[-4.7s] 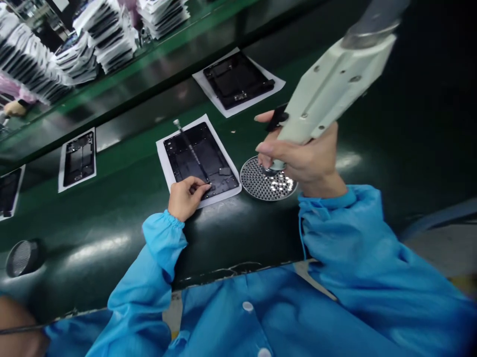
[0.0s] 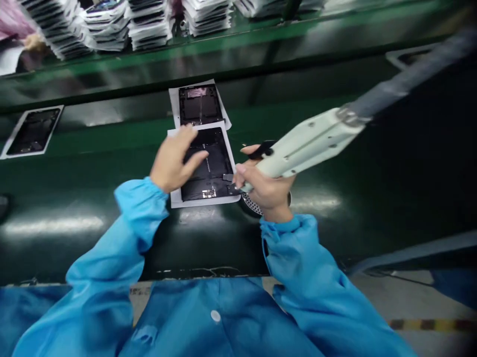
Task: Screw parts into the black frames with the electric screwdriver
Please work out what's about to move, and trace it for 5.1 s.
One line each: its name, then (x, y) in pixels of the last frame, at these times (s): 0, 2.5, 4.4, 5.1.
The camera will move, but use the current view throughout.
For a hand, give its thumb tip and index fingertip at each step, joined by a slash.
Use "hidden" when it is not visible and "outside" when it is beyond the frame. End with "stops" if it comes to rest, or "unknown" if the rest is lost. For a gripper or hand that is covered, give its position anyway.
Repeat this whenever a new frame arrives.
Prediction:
white electric screwdriver: (307, 145) (227, 163) (330, 155) (322, 134)
black frame on white sheet: (205, 165) (200, 158) (207, 165) (209, 100)
left hand: (207, 158)/(202, 135) (210, 173)/(213, 155) (182, 182)/(171, 191) (183, 114)/(174, 102)
right hand: (236, 163)/(245, 152) (189, 177)/(198, 176) (294, 148)/(305, 147) (297, 144)/(302, 144)

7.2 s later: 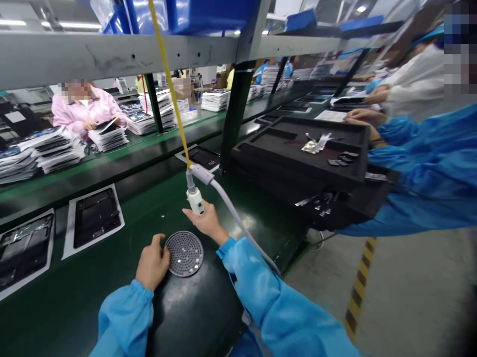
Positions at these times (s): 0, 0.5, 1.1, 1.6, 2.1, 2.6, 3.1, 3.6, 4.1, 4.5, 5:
white electric screwdriver: (195, 200) (202, 205) (201, 204) (199, 203) (203, 202) (203, 208) (193, 212) (193, 213) (196, 213) (198, 212) (201, 210)
black frame on white sheet: (22, 252) (22, 252) (5, 266) (80, 267) (139, 258) (138, 250) (139, 254) stops
round perforated screw tray: (183, 253) (191, 265) stops
left hand: (167, 247)/(168, 237) (67, 289)/(73, 287) (8, 294)/(19, 281) (88, 315)/(98, 299) (155, 303)/(159, 297) (141, 293)/(151, 290) (144, 305)/(153, 296) (137, 305)/(143, 306) (143, 283)/(142, 279) (144, 281)/(145, 277) (152, 306)/(153, 292)
right hand: (185, 208)/(190, 207) (183, 215)/(193, 213) (186, 216)/(193, 215) (184, 213)/(188, 206) (186, 214)/(189, 205) (177, 226)/(187, 219) (171, 230)/(173, 221) (171, 231)/(174, 224) (171, 231)/(176, 226) (173, 231)/(176, 225) (175, 231)/(177, 225)

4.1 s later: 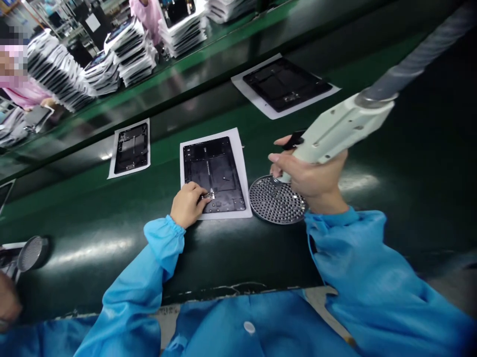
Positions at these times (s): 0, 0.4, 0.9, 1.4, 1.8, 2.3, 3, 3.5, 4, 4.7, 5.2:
white electric screwdriver: (339, 129) (345, 128) (357, 124) (334, 142) (247, 175) (238, 182) (334, 128) (306, 131) (301, 132) (302, 132) (298, 134)
black frame on white sheet: (213, 176) (215, 175) (215, 175) (213, 176) (209, 175) (209, 176) (214, 176) (195, 177) (199, 178) stops
left hand: (209, 198)/(208, 195) (212, 197)/(212, 195) (218, 218)/(219, 208) (212, 215)/(221, 209) (216, 213)/(223, 210) (215, 215)/(224, 212) (189, 173)/(185, 180) (169, 175)/(163, 175) (180, 178)/(180, 174) (205, 190)/(200, 178) (205, 190)/(200, 178)
right hand: (268, 153)/(278, 148) (271, 154)/(279, 147) (275, 155)/(282, 147) (247, 174)/(253, 160) (207, 191)/(210, 180) (204, 195)/(206, 185) (264, 153)/(274, 145) (254, 153)/(258, 142) (251, 154)/(258, 147) (251, 155)/(256, 147) (249, 157)/(253, 149)

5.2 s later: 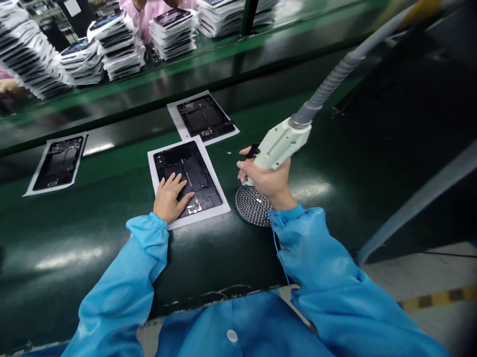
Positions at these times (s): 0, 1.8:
white electric screwdriver: (280, 145) (203, 184)
right hand: (237, 163)/(241, 155) (168, 207)/(184, 206)

